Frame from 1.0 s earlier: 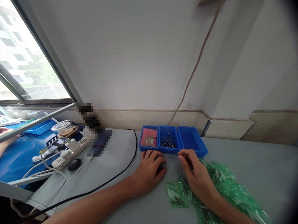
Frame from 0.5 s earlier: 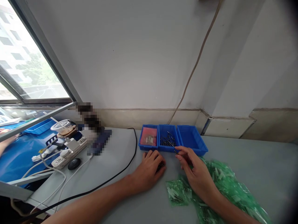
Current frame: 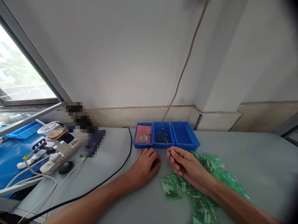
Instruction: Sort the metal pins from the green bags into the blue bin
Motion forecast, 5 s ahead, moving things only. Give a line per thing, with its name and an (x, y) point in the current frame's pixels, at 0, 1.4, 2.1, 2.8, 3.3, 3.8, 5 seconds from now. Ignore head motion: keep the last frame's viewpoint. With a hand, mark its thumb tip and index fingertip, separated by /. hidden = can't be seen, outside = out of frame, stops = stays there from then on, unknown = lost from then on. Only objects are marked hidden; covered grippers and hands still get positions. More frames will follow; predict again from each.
metal pin: (169, 150) (170, 147) (171, 149) (168, 144) (175, 143) hidden hidden
right hand: (171, 149)/(169, 157) (171, 149)/(172, 147) (175, 148)/(171, 146) (173, 149)/(171, 149) (177, 143)/(179, 153) (169, 152)/(168, 150) (165, 164)/(164, 168)

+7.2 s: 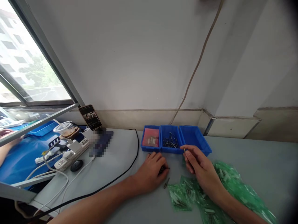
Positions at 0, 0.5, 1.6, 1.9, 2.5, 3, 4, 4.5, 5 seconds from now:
metal pin: (184, 150) (181, 154) (179, 152) (177, 156) (176, 158) (176, 159) (180, 161) (176, 154) (184, 152)
right hand: (186, 149)/(181, 148) (183, 157)/(179, 152) (184, 152)/(184, 147) (182, 157)/(180, 150) (181, 157)/(178, 153) (181, 157)/(178, 154) (183, 153)/(179, 154) (181, 156)/(176, 153) (187, 149)/(193, 164)

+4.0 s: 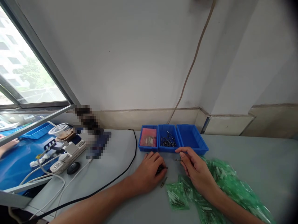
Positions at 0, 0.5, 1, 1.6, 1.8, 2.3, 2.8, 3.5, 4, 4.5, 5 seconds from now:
metal pin: (177, 161) (173, 154) (181, 151) (182, 144) (182, 146) (182, 146) (181, 148) (180, 148) (178, 147) (176, 148) hidden
left hand: (164, 169)/(163, 170) (164, 169)/(163, 170) (164, 170)/(163, 170) (164, 170)/(163, 169) (165, 170)/(164, 170) (165, 171)/(164, 170) (165, 171)/(164, 170) (165, 172)/(164, 170) (166, 171)/(164, 170) (166, 172)/(164, 170) (169, 178)/(164, 169)
right hand: (180, 152)/(177, 153) (178, 155)/(174, 152) (183, 148)/(189, 163) (181, 146)/(181, 153) (180, 146)/(182, 156) (180, 147)/(184, 160) (181, 149)/(186, 163) (180, 149)/(184, 163) (179, 148)/(183, 162) (179, 148)/(179, 158) (177, 153)/(174, 154)

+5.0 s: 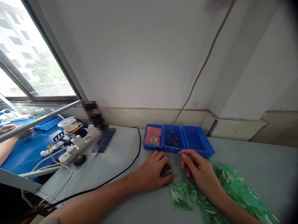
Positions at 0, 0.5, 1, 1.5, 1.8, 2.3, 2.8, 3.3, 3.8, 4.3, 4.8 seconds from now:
metal pin: hidden hidden (172, 166) (183, 154) (180, 150) (179, 155) (184, 150) (176, 157) (180, 153) (186, 149) hidden
left hand: (172, 178)/(168, 169) (170, 171)/(168, 170) stops
right hand: (183, 154)/(179, 155) (175, 168)/(174, 172) (177, 163)/(178, 169) (185, 154)/(183, 157) (186, 153)/(181, 152) (184, 156)/(181, 156) (186, 150)/(183, 157) (180, 158)/(176, 155) (184, 155)/(185, 160) (188, 147)/(186, 150) (177, 163)/(177, 165)

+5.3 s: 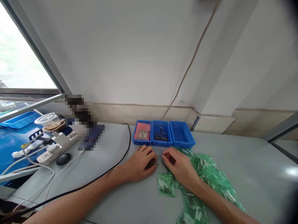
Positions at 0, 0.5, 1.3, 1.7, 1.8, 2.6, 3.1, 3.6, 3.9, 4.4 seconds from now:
metal pin: hidden hidden hidden hidden (168, 154) (172, 145) (169, 145) (165, 151) (168, 145) (166, 145)
right hand: (165, 156)/(164, 159) (164, 161)/(166, 165) (165, 155)/(166, 160) (171, 153)/(163, 153) (172, 151)/(164, 152) (172, 144)/(166, 147) (171, 146)/(168, 149) (167, 150)/(168, 154) (170, 146)/(167, 149) (168, 148)/(167, 151)

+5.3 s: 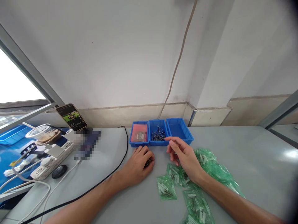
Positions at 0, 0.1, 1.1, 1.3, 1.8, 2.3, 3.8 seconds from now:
right hand: (170, 141)/(166, 141) (170, 141)/(166, 141) (160, 162)/(158, 162) (160, 161)/(160, 165) (160, 162)/(161, 166) (160, 161)/(160, 165) (162, 157)/(162, 162)

